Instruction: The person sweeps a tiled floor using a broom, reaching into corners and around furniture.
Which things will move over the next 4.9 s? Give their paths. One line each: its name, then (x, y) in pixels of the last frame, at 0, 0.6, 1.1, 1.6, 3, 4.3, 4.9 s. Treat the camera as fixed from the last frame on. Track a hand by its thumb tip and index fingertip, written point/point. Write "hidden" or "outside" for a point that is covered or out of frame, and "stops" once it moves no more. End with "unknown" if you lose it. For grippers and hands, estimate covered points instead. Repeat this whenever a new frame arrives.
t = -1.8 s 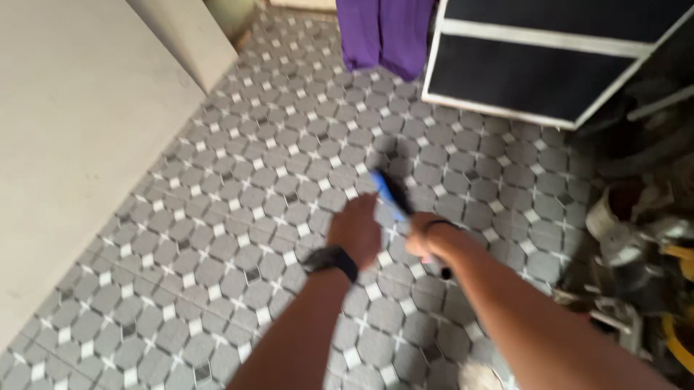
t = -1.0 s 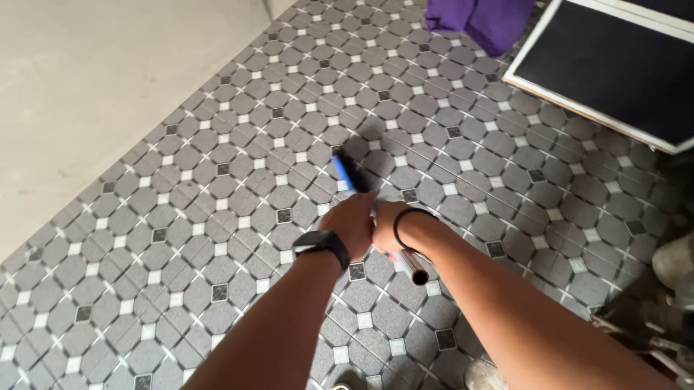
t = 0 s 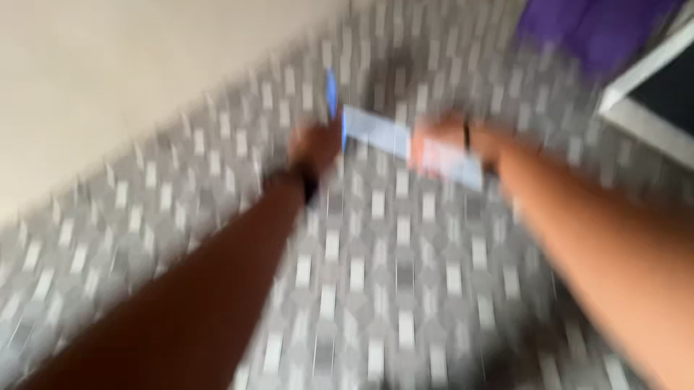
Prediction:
blue broom with pale handle: (385, 134) (337, 143) (243, 195) (220, 207) (65, 160) (3, 95) (3, 112)
left hand: (332, 129)/(333, 104) (257, 94)/(279, 117) (162, 163)/(186, 186) (94, 176)/(98, 170) outside outside outside
right hand: (407, 154)/(411, 158) (367, 162)/(368, 161) (272, 208)/(277, 211) (250, 227)/(263, 225) (105, 155)/(115, 159) (31, 90)/(53, 90) (28, 123)/(49, 122)

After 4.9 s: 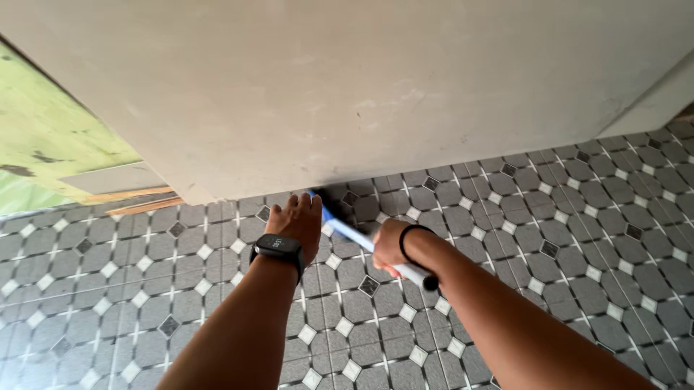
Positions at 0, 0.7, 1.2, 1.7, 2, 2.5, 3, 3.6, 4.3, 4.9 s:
blue broom with pale handle: (356, 236) (273, 269) outside hidden hidden hidden hidden outside outside outside
left hand: (310, 224)/(311, 201) (253, 202)/(270, 155) (203, 341)/(250, 259) unknown
right hand: (379, 264)/(385, 259) (323, 243)/(316, 250) unknown

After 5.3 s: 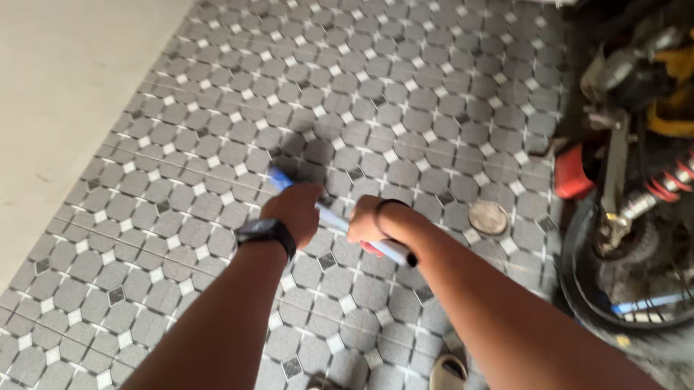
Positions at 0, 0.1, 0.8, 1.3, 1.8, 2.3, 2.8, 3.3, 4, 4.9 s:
blue broom with pale handle: (334, 220) (327, 226) (240, 262) (366, 245) (434, 256) (415, 351) (524, 384) outside outside outside
left hand: (315, 207)/(319, 185) (303, 209)/(308, 189) (206, 257)/(214, 238) (240, 274)/(247, 248) (303, 315)/(312, 285) (347, 349)/(358, 318) (439, 374)/(455, 342) outside outside outside
right hand: (358, 239)/(367, 242) (351, 234)/(354, 239) (263, 276)/(270, 274) (378, 277)/(384, 277) (467, 294)/(466, 292) (463, 387)/(457, 371) outside outside outside outside

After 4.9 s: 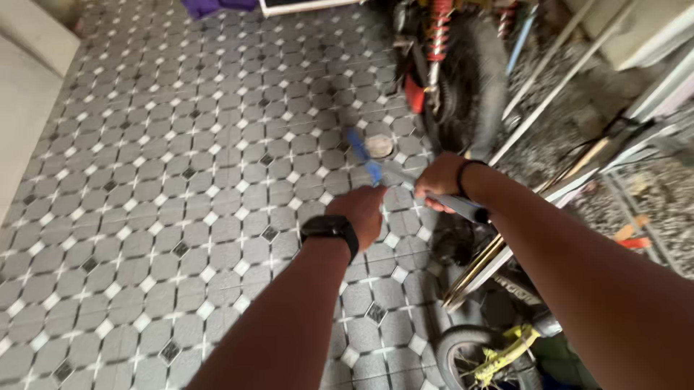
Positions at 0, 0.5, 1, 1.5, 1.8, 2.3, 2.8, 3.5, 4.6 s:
blue broom with pale handle: (403, 181) (327, 231) (305, 274) (286, 257) (224, 360) outside outside outside (44, 104)
left hand: (377, 210)/(383, 186) (327, 233)/(331, 208) (297, 311)/(305, 275) (250, 333)/(256, 296) (202, 377)/(212, 325) outside outside outside (44, 112)/(64, 98)
right hand: (418, 199)/(426, 204) (341, 241)/(344, 240) (318, 304)/(322, 300) (302, 289)/(307, 287) (250, 366)/(265, 365) outside outside outside (39, 111)/(62, 112)

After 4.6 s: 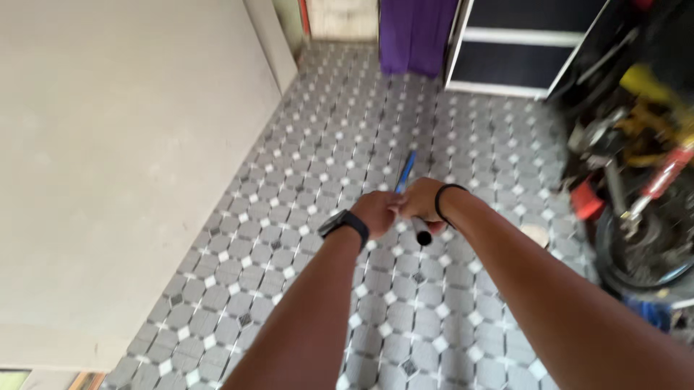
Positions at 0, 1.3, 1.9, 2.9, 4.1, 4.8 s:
blue broom with pale handle: (401, 206) (332, 227) (311, 246) (222, 319) (163, 354) (110, 337)
left hand: (396, 208)/(405, 200) (340, 208)/(342, 229) (322, 235)/(328, 257) (207, 304)/(215, 312) (104, 363)/(102, 380) (79, 361)/(81, 363)
right hand: (405, 214)/(415, 218) (338, 251)/(346, 251) (326, 276)/(329, 275) (239, 320)/(237, 320) (195, 362)/(206, 357) (127, 349)/(135, 348)

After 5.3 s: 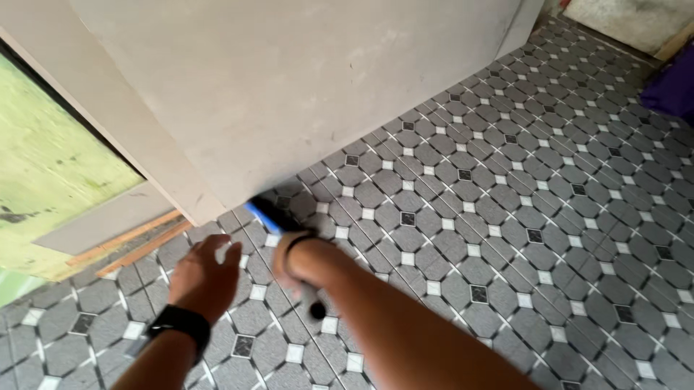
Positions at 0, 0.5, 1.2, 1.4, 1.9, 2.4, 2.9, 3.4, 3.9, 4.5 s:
blue broom with pale handle: (284, 241) (298, 213) (224, 269) (154, 337) outside outside (271, 201) (407, 178) (562, 172) (563, 266)
left hand: (237, 244)/(227, 237) (249, 238)/(246, 235) (109, 306)/(117, 296) (59, 343)/(69, 325) outside outside (144, 192)/(162, 158) (342, 106)/(342, 80) (470, 57)/(473, 36) (503, 149)/(519, 134)
right hand: (319, 235)/(327, 236) (317, 231)/(326, 230) (241, 310)/(250, 301) (181, 349)/(196, 345) outside outside (314, 219)/(332, 235) (438, 196)/(448, 217) (591, 176)/(590, 202) (559, 253)/(555, 275)

